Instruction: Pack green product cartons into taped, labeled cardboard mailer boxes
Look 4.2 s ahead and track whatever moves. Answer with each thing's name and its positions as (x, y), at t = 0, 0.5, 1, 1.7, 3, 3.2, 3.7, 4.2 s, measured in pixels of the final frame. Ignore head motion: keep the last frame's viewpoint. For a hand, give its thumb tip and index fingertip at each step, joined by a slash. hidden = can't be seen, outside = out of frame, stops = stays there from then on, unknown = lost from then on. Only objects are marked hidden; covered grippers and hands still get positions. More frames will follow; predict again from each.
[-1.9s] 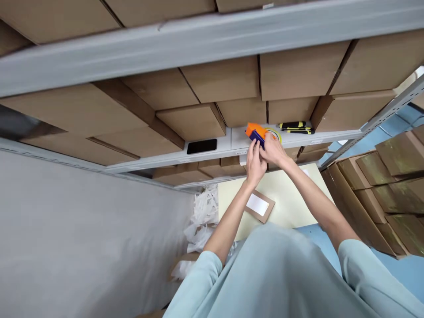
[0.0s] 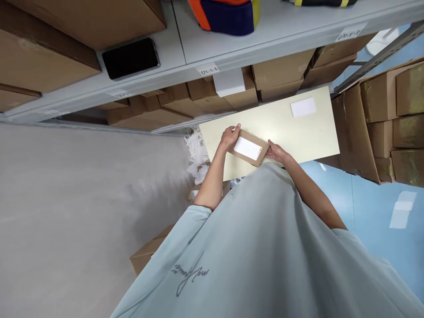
small taped cardboard mailer box: (248, 148) (245, 146) (247, 147) (248, 142) (251, 138) stops
white label with yellow tab: (303, 108) (303, 108) (303, 108) (303, 108) (299, 106) (299, 105) (299, 104) (304, 99)
right hand: (268, 139)/(261, 145) (265, 141)/(268, 139) (263, 142)/(266, 142) (264, 156)/(266, 144) (309, 107)/(308, 105) (309, 106)/(306, 104) (310, 103)/(305, 108) (299, 105)/(292, 108)

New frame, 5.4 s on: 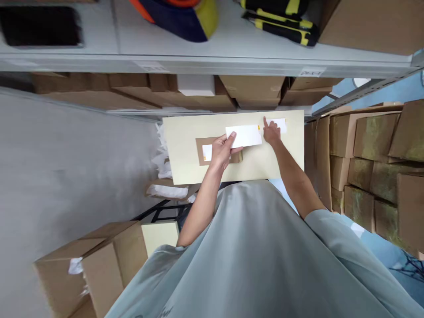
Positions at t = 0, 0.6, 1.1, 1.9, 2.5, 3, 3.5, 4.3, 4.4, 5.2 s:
white label with yellow tab: (244, 136) (192, 160) (141, 171) (108, 194) (107, 186) (151, 182) (138, 180) (193, 170) (195, 170) (214, 155)
left hand: (236, 129)/(237, 134) (178, 176)/(188, 172) (130, 194)/(146, 189) (126, 194)/(132, 191) (122, 198)/(129, 196) unknown
right hand: (265, 128)/(265, 117) (206, 163)/(218, 162) (158, 174)/(187, 172) (106, 200)/(129, 193) (122, 192)/(132, 193) (153, 182)/(167, 186) (144, 186)/(162, 187) (215, 163)/(221, 163) (217, 163)/(222, 163) (227, 155)/(230, 157)

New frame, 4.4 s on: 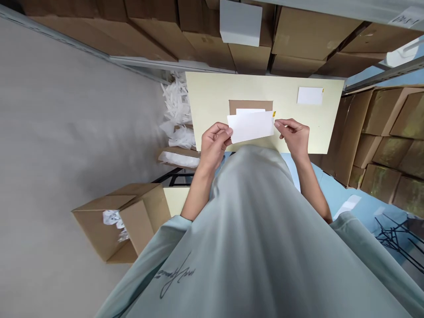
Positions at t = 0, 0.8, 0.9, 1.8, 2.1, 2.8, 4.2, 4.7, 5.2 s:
small taped cardboard mailer box: (250, 110) (250, 110) (250, 110) (250, 110) (250, 110) (250, 110) (250, 110) (250, 110) (260, 134)
white label with yellow tab: (251, 126) (251, 119) (251, 115) (251, 117) (251, 117) (251, 117) (250, 116) (249, 118) hidden
left hand: (234, 128)/(226, 135) (238, 120)/(234, 122) (239, 116)/(235, 119) (240, 119)/(236, 121) (240, 118)/(236, 120) (241, 118)/(236, 121) (251, 128)/(250, 113) (236, 136)/(226, 116) (245, 131)/(244, 127)
right hand: (273, 121)/(273, 123) (265, 120)/(267, 123) (264, 115)/(267, 118) (263, 116)/(266, 120) (262, 115)/(265, 120) (263, 118)/(265, 120) (253, 123)/(255, 110) (262, 138)/(278, 123) (280, 137)/(278, 133)

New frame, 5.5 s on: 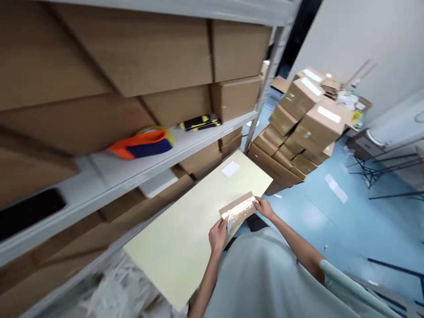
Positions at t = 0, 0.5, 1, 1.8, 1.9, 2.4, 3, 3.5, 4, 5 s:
small taped cardboard mailer box: (238, 210) (253, 194) (285, 179) (354, 177) (357, 168) (400, 99) (335, 91) (334, 91) (334, 91) hidden
white label with yellow tab: hidden hidden hidden hidden hidden (396, 95) (334, 83) (332, 86) (332, 86) hidden
left hand: (228, 216)/(229, 219) (243, 201)/(240, 204) (278, 186)/(270, 189) (347, 185)/(332, 182) (353, 180)/(336, 176) (385, 114)/(380, 107) (333, 100)/(331, 99) (340, 101)/(337, 101) (351, 153)/(350, 149) outside
right hand: (253, 201)/(252, 203) (264, 192)/(263, 194) (293, 176)/(289, 175) (357, 176)/(349, 172) (360, 168)/(352, 163) (395, 109)/(399, 103) (334, 96)/(337, 91) (340, 94)/(339, 90) (359, 141)/(355, 140) outside

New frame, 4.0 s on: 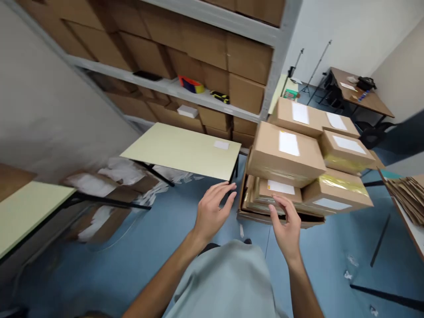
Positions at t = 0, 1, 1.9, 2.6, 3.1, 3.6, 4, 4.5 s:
left hand: (234, 193)/(239, 187) outside unknown
right hand: (271, 206)/(270, 199) outside unknown

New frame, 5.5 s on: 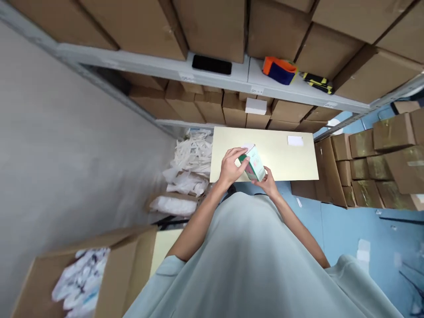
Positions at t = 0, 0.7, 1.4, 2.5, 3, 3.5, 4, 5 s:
green product carton with pink picture: (252, 163) (274, 151) (262, 131) (254, 130) (249, 131) (249, 131) (253, 137) (245, 145)
left hand: (251, 157)/(251, 153) (281, 132)/(277, 129) (254, 106)/(252, 116) (251, 114)/(245, 114) (238, 113)/(239, 115) (246, 118)/(240, 115) (247, 116)/(243, 117) (249, 158)/(237, 148)
right hand: (251, 181)/(261, 167) (267, 170)/(267, 163) (269, 146)/(263, 144) (256, 151)/(265, 136) (264, 147)/(253, 152) (257, 149)/(265, 135) (264, 154)/(257, 149) (245, 134)/(245, 125)

